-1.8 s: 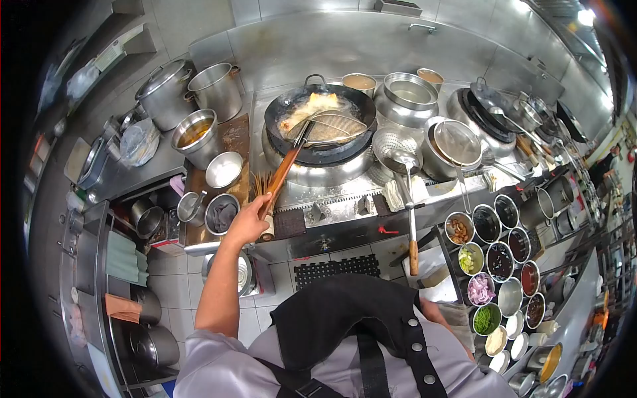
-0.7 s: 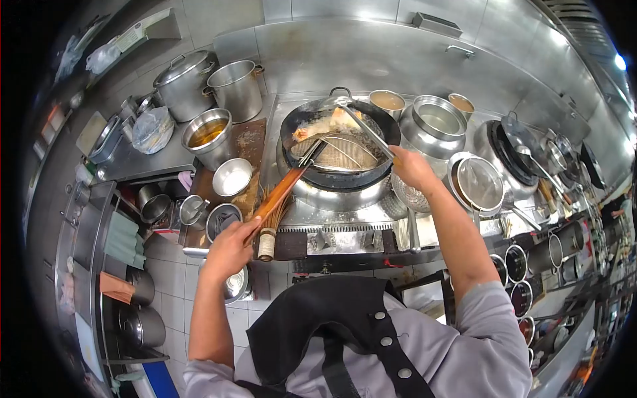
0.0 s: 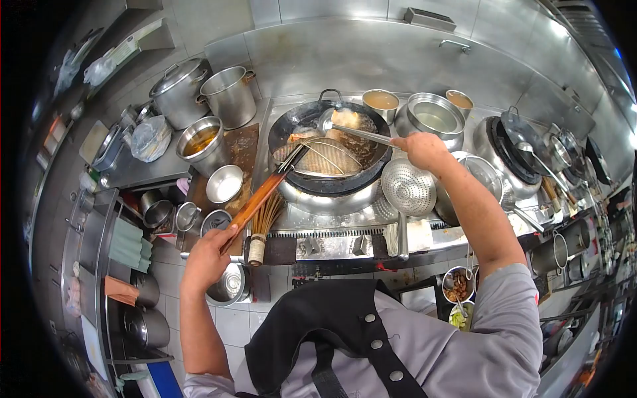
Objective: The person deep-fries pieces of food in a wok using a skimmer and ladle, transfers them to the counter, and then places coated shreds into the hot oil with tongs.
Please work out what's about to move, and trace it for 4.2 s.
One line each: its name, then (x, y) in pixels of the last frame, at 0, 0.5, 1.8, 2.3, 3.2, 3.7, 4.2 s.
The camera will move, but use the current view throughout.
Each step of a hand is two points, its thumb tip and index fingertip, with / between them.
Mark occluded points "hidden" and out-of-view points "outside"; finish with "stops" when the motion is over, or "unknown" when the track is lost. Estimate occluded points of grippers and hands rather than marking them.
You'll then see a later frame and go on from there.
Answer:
long steel ladle with wooden grip: (365, 135) (384, 131) (347, 144) (352, 125) (347, 132) (351, 137) (367, 145)
battered golden fried fillet: (340, 120) (343, 135) (312, 126) stops
left hand: (223, 250)/(234, 227) (216, 242)/(226, 223) (228, 258)/(237, 232) (231, 247)/(237, 230) (229, 252)/(235, 232) (233, 251)/(239, 234) (239, 252)/(244, 233)
right hand: (412, 147)/(394, 139) (434, 154)/(416, 142) (381, 159)/(373, 148) (371, 152)/(368, 138) (360, 155)/(361, 147) (373, 165)/(371, 154) (391, 180)/(389, 163)

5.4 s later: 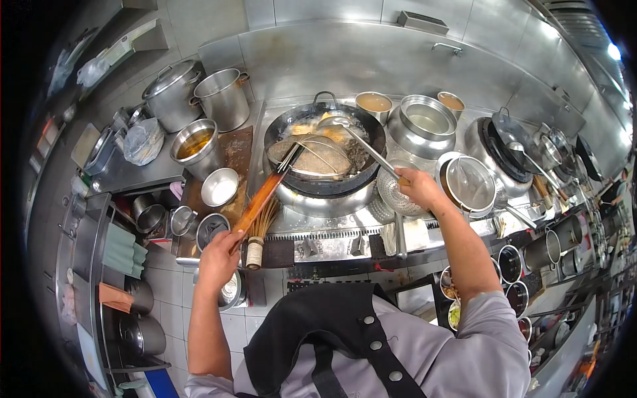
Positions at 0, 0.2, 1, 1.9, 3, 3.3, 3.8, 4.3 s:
long steel ladle with wooden grip: (371, 151) (385, 154) (385, 151) (387, 146) (364, 146) (339, 140) (378, 166) (419, 220)
battered golden fried fillet: (320, 126) (322, 127) (325, 129) (329, 126) (333, 132) stops
left hand: (236, 250)/(240, 231) (229, 249)/(234, 230) (237, 253)/(242, 233) (244, 246)/(249, 227) (243, 262)/(245, 241) (246, 263)/(248, 242) (252, 263)/(255, 243) (237, 239)/(237, 214)
right hand: (403, 186)/(399, 169) (423, 192)/(417, 174) (428, 191)/(417, 175) (440, 178)/(422, 166) (385, 180)/(384, 163) (366, 176)/(364, 158) (395, 212)/(397, 193) (416, 275)/(425, 257)

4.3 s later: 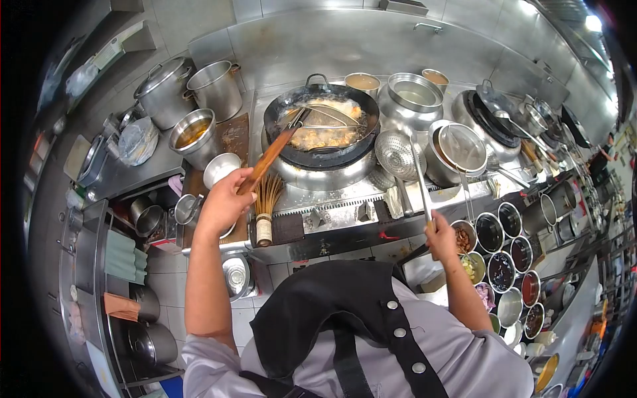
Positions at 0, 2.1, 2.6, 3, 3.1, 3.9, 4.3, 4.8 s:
wire mesh skimmer with wooden handle: (298, 121) hidden hidden hidden hidden (377, 136) stops
long steel ladle with wooden grip: (420, 179) (414, 219) stops

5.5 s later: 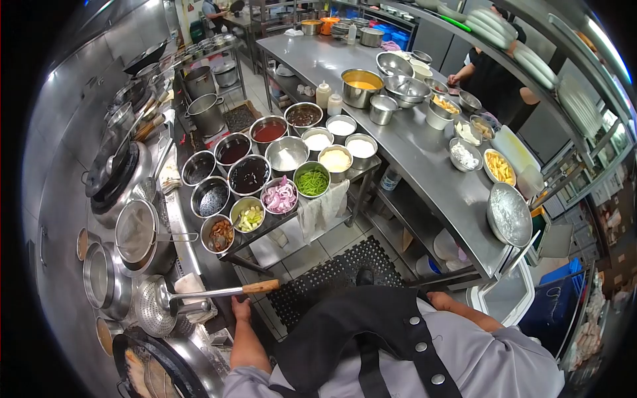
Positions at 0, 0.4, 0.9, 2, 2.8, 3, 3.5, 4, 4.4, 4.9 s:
left hand: (249, 295)/(234, 288) (250, 294)/(235, 286) (250, 294)/(238, 286) (251, 296)/(233, 289) (253, 299)/(233, 288) (254, 299)/(233, 289) (255, 299)/(233, 287) (258, 300)/(246, 293) (285, 316)/(277, 311) (322, 308)/(314, 304)
right hand: (424, 304)/(424, 295) (423, 303)/(424, 293) (421, 303)/(422, 294) (425, 298)/(423, 292) (423, 298)/(421, 292) (424, 297)/(421, 291) (422, 301)/(421, 293) (423, 305)/(422, 299) (421, 287)/(421, 279) (428, 194)/(423, 185)

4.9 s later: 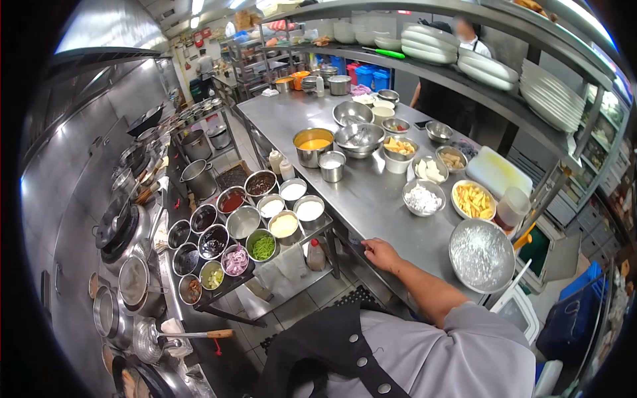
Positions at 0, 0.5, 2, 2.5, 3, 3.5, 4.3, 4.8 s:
left hand: (283, 357)/(277, 353) (296, 352)/(290, 350) (301, 291)/(315, 280) (341, 305)/(319, 277) (371, 303)/(326, 276) (368, 315)/(358, 300) (365, 312)/(346, 294) (317, 326)/(311, 321)
right hand: (366, 251)/(362, 243) (368, 252)/(366, 245) (322, 307)/(305, 292) (320, 279)/(316, 286) (320, 271)/(325, 287) (338, 248)/(342, 277) (321, 266)/(332, 285) (309, 280)/(316, 293)

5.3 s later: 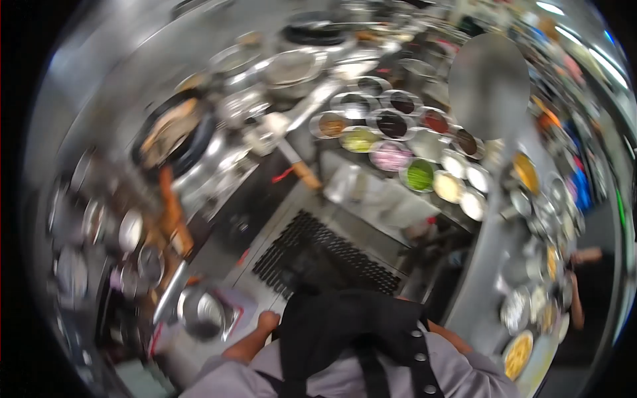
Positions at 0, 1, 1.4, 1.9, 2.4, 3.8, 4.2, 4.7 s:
wire mesh skimmer with wooden handle: (164, 161) (151, 150) (146, 132) (159, 114) (124, 136) (147, 139) stops
long steel ladle with wooden grip: (282, 145) (282, 145) (282, 145) (273, 136) (255, 103) (192, 120) (209, 102) (260, 114)
battered golden fried fillet: hidden hidden (179, 135) (179, 135) (179, 135) (169, 135) stops
left hand: (280, 313)/(277, 316) (179, 223)/(164, 201) (164, 201)/(150, 182) (175, 195)/(159, 177) (154, 177)/(137, 172) (144, 150)/(158, 146) (140, 152)/(154, 146) (145, 163)/(156, 157)
right hand: (388, 302)/(386, 302) (352, 238)/(355, 236) (348, 219)/(350, 217) (298, 168)/(296, 182) (276, 138)/(270, 133) (210, 135)/(209, 127) (228, 130)/(226, 117) (280, 141)/(277, 123)

